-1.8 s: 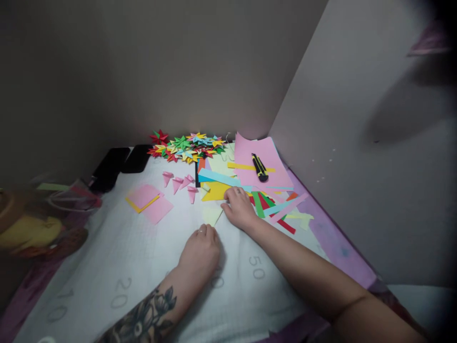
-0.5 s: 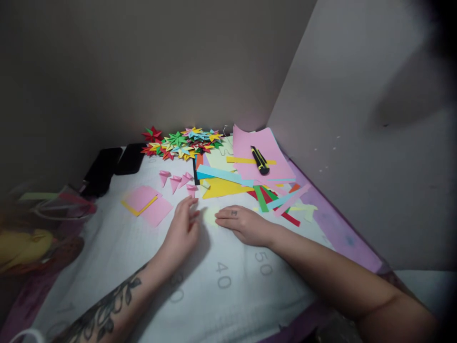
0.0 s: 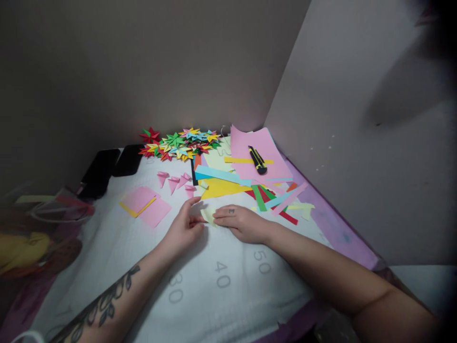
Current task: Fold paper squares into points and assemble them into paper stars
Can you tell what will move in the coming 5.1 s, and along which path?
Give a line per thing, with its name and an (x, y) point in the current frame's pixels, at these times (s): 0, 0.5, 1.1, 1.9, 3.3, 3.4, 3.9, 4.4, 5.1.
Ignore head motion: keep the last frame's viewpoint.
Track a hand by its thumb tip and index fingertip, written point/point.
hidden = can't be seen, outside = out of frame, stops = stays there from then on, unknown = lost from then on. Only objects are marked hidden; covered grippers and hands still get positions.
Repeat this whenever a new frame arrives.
left hand: (201, 224)/(202, 202) (206, 221)/(210, 223) (207, 215)/(207, 219) (208, 214)/(208, 218) (200, 208)/(201, 211) (197, 208)/(200, 210) (205, 215)/(205, 217) (210, 214)/(209, 218) (211, 211)/(202, 207)
right hand: (227, 224)/(212, 225) (225, 229)/(216, 232) (226, 225)/(214, 229) (227, 226)/(217, 231) (225, 230)/(218, 235) (226, 231)/(219, 236) (227, 226)/(218, 232) (221, 218)/(223, 212) (224, 216)/(225, 211)

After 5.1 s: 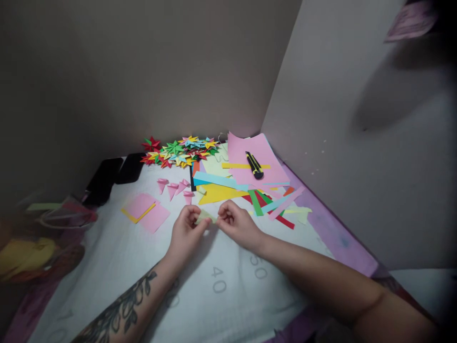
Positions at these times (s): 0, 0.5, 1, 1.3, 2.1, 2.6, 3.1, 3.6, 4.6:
pale green folded paper: (206, 218) (212, 228) (211, 225) stops
left hand: (207, 217)/(199, 213) (200, 230)/(210, 233) (202, 226)/(205, 228) (207, 225)/(205, 227) (212, 224)/(210, 222) (207, 222)/(207, 222) (206, 222)/(205, 221) (205, 222)/(204, 223) (211, 225)/(210, 225)
right hand: (220, 222)/(221, 216) (221, 225)/(216, 220) (220, 226)/(219, 228) (219, 223)/(221, 224) stops

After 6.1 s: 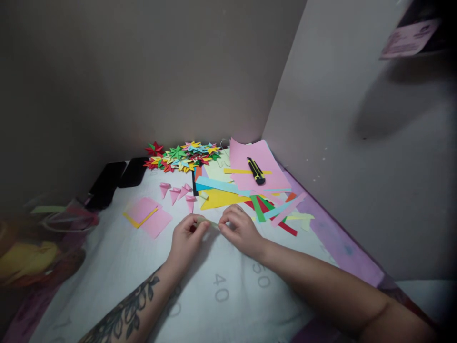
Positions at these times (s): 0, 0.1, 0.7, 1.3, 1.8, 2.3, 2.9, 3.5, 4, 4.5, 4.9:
pale green folded paper: (214, 225) (213, 224) (220, 218) (221, 219) (221, 219) (223, 221) (226, 222) (220, 215) (225, 211) (216, 222) (217, 219)
left hand: (207, 222)/(206, 227) (206, 221)/(206, 226) (212, 226)/(211, 220) (211, 228)/(214, 227) (213, 229)/(214, 229) (212, 228)/(210, 229) (213, 229)/(211, 230) (211, 225)/(207, 225) (214, 227)/(211, 226) stops
right hand: (222, 224)/(222, 228) (222, 223)/(222, 228) (219, 224)/(225, 220) (219, 223)/(226, 221) (217, 223)/(225, 221) (215, 228)/(219, 226) (215, 229)/(216, 227) (220, 218)/(223, 215) (224, 212)/(226, 214) (221, 219)/(226, 221) (214, 225)/(217, 224)

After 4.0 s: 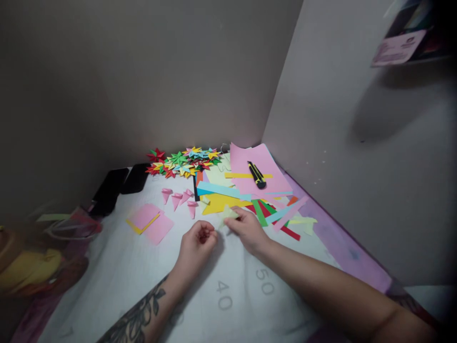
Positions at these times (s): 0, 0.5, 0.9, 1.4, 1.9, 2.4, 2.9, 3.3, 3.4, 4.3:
pale green folded paper: (226, 216) (218, 227) (219, 224) (219, 233) (216, 232) (217, 229) (219, 225) stops
left hand: (216, 233)/(213, 232) (218, 235)/(212, 230) (219, 234)/(210, 229) (214, 230)/(206, 226) (210, 231)/(213, 229) (207, 237)/(215, 227) (214, 234)/(215, 235) stops
right hand: (226, 217)/(228, 219) (222, 224)/(228, 227) (216, 231)/(219, 230) (222, 225)/(218, 219) (226, 228)/(217, 232) (227, 229)/(220, 230) (226, 231)/(220, 232) (221, 227)/(223, 226) stops

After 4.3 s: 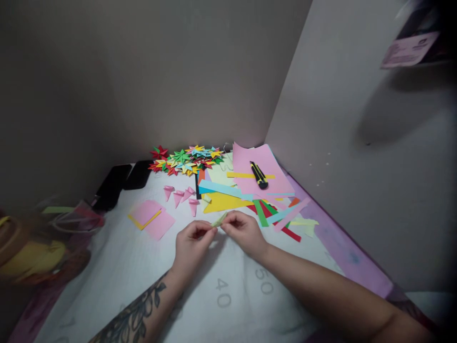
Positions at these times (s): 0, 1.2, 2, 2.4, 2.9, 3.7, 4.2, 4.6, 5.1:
pale green folded paper: (219, 222) (216, 228) (217, 222) (218, 226) (221, 224) (218, 225) (219, 228) (220, 230) (222, 233)
left hand: (213, 230)/(210, 233) (218, 230)/(213, 224) (209, 223)/(211, 219) (214, 227)/(216, 222) (214, 226)/(217, 226) (212, 227)/(217, 222) (214, 231)/(217, 225) (216, 232)/(219, 230) (219, 234)/(220, 232)
right hand: (223, 225)/(224, 226) (220, 226)/(226, 223) (224, 226)/(218, 215) (225, 223)/(218, 222) (224, 212)/(222, 219) (220, 225)/(219, 220) (221, 223)/(222, 224) (223, 226)/(222, 228) (224, 229)/(223, 232)

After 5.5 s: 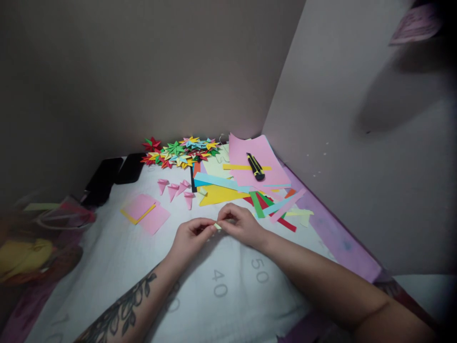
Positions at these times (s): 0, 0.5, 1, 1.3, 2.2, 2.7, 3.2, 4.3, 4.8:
left hand: (216, 226)/(216, 226) (211, 222)/(212, 222) (211, 221)/(213, 223) (211, 221)/(213, 224) (215, 226)/(209, 217) (210, 221)/(206, 215) (212, 221)/(205, 211) (203, 216)/(198, 209) (211, 224)/(211, 230)
right hand: (220, 222)/(220, 224) (218, 222)/(217, 224) (219, 220)/(218, 222) (219, 220)/(218, 219) (218, 221)/(216, 216) (217, 222)/(217, 214) (214, 225)/(216, 217) stops

